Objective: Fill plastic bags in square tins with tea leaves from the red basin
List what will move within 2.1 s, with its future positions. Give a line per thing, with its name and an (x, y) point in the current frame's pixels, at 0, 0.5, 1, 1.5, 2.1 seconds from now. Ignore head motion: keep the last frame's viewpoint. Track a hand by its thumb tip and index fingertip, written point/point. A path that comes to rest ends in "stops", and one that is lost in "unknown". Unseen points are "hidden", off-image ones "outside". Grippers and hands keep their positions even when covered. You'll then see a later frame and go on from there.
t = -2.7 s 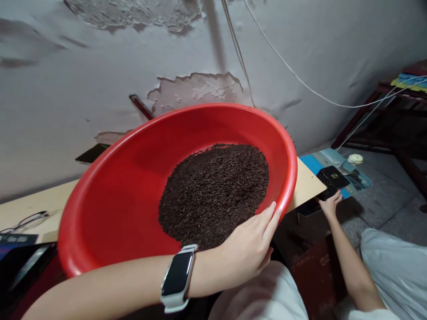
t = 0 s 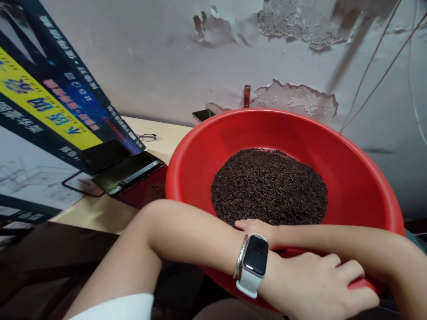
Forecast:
left hand: (358, 316)/(372, 298) outside/(371, 300) outside/(372, 302) outside/(370, 303) (352, 316)/(347, 303)
right hand: (235, 250)/(236, 241) (261, 178)/(259, 178) (271, 177)/(273, 170) (244, 198)/(249, 187) (288, 160)/(287, 158)

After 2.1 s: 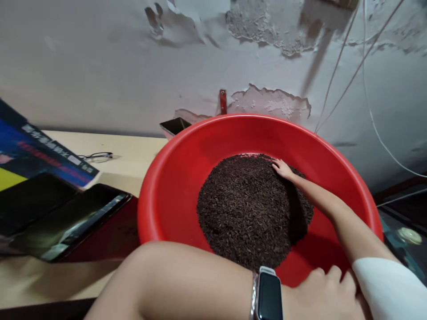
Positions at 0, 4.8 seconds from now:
left hand: (353, 309)/(347, 296) (322, 315)/(333, 296)
right hand: (273, 162)/(272, 160) (279, 195)/(272, 193)

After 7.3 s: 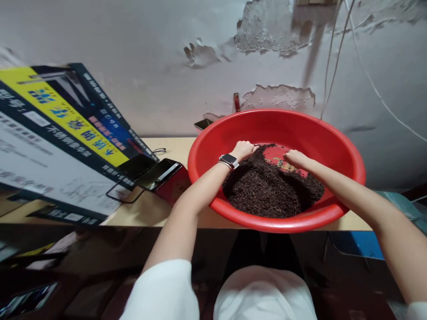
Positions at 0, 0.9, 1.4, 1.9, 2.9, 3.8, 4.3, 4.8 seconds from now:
red square tea tin: (168, 181) (167, 184) (198, 151) (230, 119) (286, 149) (286, 153) stops
tin lid with gold inside: (159, 173) (157, 175) (186, 137) (216, 96) (288, 136) (334, 183) (365, 214) (356, 212)
left hand: (257, 146)/(252, 149) (161, 188)/(154, 192) unknown
right hand: (282, 160)/(284, 163) (282, 150)/(281, 151) (292, 140)/(289, 143) (295, 132)/(292, 135) (296, 135)/(293, 139) unknown

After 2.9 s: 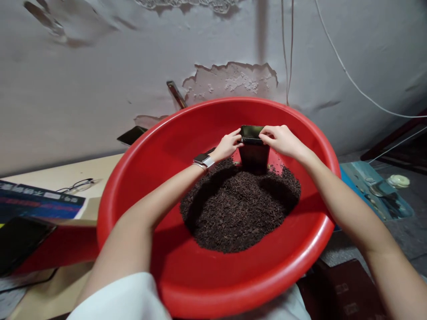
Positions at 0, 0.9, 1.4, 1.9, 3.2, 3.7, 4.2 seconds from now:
tin lid with gold inside: (254, 133) (314, 179) (343, 202) (335, 203) (341, 208) stops
clear plastic liner bag: hidden hidden hidden (260, 143) (254, 136) (254, 141) (254, 142)
left hand: (242, 145)/(243, 145) (246, 154)/(246, 147) (251, 146)/(255, 144) (255, 145)/(258, 140) (234, 142)/(243, 128) (239, 146)/(246, 139) (239, 140)/(240, 151)

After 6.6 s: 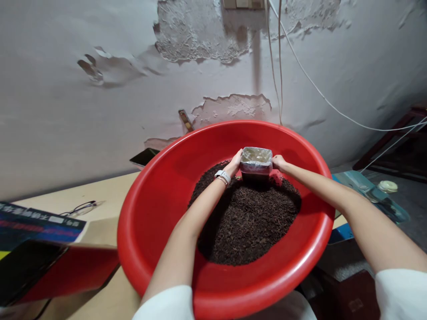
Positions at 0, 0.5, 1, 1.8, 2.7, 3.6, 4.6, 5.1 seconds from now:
left hand: (248, 149)/(253, 154) (224, 175)/(227, 177) (209, 174)/(212, 174) (210, 172)/(210, 169) (202, 175)/(206, 172) (204, 173)/(205, 171) (209, 177)/(208, 175) (211, 178)/(210, 176)
right hand: (262, 156)/(263, 158) (270, 135)/(266, 132) (226, 199)/(228, 185) (230, 183)/(233, 180) (207, 192)/(207, 186) (225, 209)/(221, 198) (252, 160)/(250, 163) unknown

